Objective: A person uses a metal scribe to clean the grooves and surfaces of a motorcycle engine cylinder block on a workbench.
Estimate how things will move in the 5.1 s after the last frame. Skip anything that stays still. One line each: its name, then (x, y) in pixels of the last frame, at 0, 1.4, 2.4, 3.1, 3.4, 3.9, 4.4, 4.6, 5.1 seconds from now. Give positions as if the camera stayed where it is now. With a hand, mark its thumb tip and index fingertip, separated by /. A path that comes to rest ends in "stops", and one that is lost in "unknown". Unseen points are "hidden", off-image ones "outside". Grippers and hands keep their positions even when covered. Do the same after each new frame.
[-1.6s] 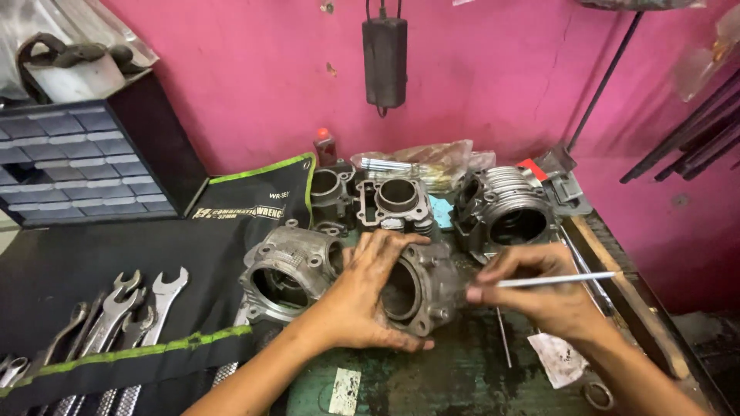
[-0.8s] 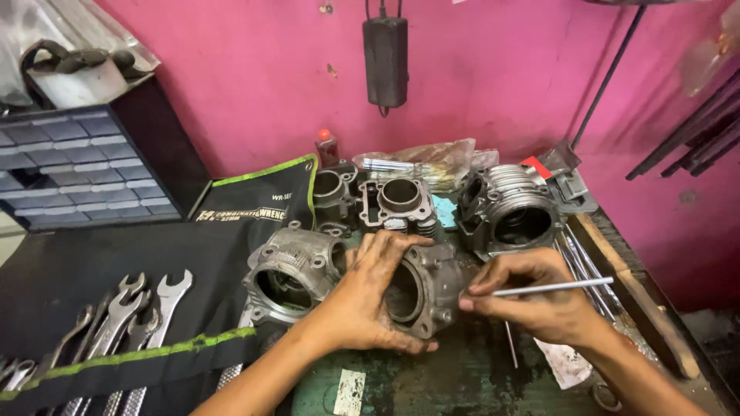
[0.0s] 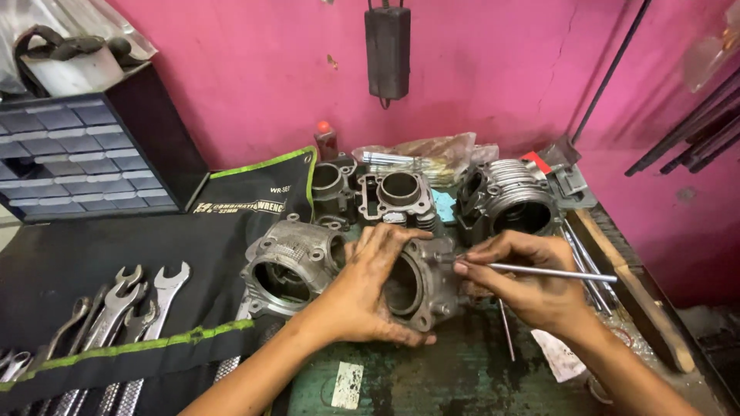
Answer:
thin metal scribe: (530, 270) (532, 257) (535, 273) (537, 270) (537, 280) (538, 287) (532, 301) (534, 291) (538, 295)
right hand: (461, 273)/(470, 264) (485, 278)/(482, 258) (481, 282)/(493, 276) (477, 271)/(495, 270) (478, 277)/(498, 281) (480, 275)/(501, 281) (463, 285)/(489, 293) (472, 280)/(490, 284) (473, 278)/(492, 283)

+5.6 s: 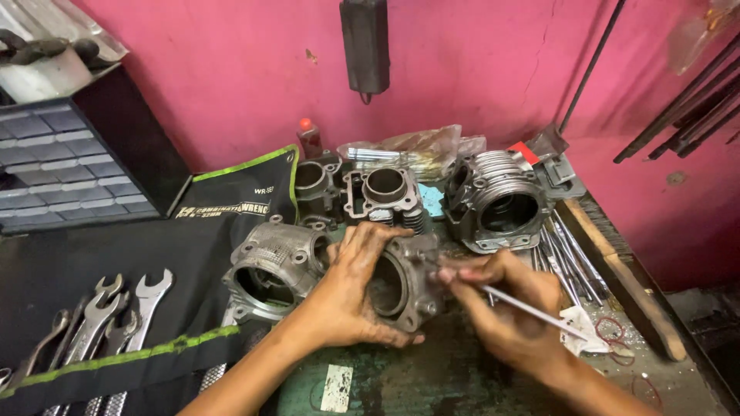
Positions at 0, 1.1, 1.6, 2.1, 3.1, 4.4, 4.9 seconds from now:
gray engine cylinder block: (407, 283) (407, 285) (412, 289) (411, 299) (409, 294) (403, 284) (403, 283)
thin metal scribe: (515, 303) (543, 248) (553, 242) (566, 248) (551, 251) (520, 293) (521, 293)
left hand: (414, 350)/(410, 235) (409, 350)/(412, 236) (405, 355)/(421, 242) (398, 348)/(426, 248) (399, 339)/(418, 243) (394, 328)/(399, 234) (393, 328)/(394, 230)
right hand: (444, 282)/(469, 290) (478, 255)/(502, 253) (490, 252)/(513, 248) (498, 271)/(511, 259) (495, 267)/(504, 259) (459, 314)/(472, 307) (463, 314)/(474, 306)

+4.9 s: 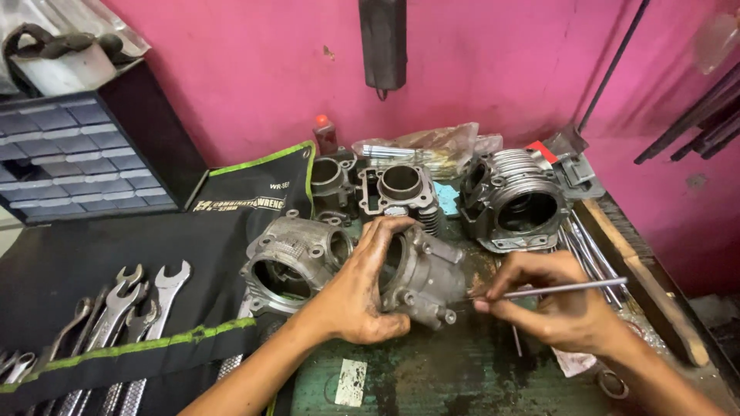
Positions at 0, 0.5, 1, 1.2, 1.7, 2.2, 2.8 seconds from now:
thin metal scribe: (541, 291) (558, 293) (546, 304) (540, 302) (523, 292) (524, 292) (509, 333)
left hand: (412, 321)/(414, 225) (411, 321)/(417, 229) (414, 323)/(418, 229) (415, 331)/(418, 231) (413, 326)/(414, 226) (412, 329)/(413, 227) (429, 323)/(413, 227)
right hand: (481, 311)/(492, 303) (490, 288)/(495, 287) (473, 302)/(487, 299) (464, 301)/(481, 293) (455, 280)/(481, 282) (454, 278)/(478, 281) (434, 306)/(454, 311)

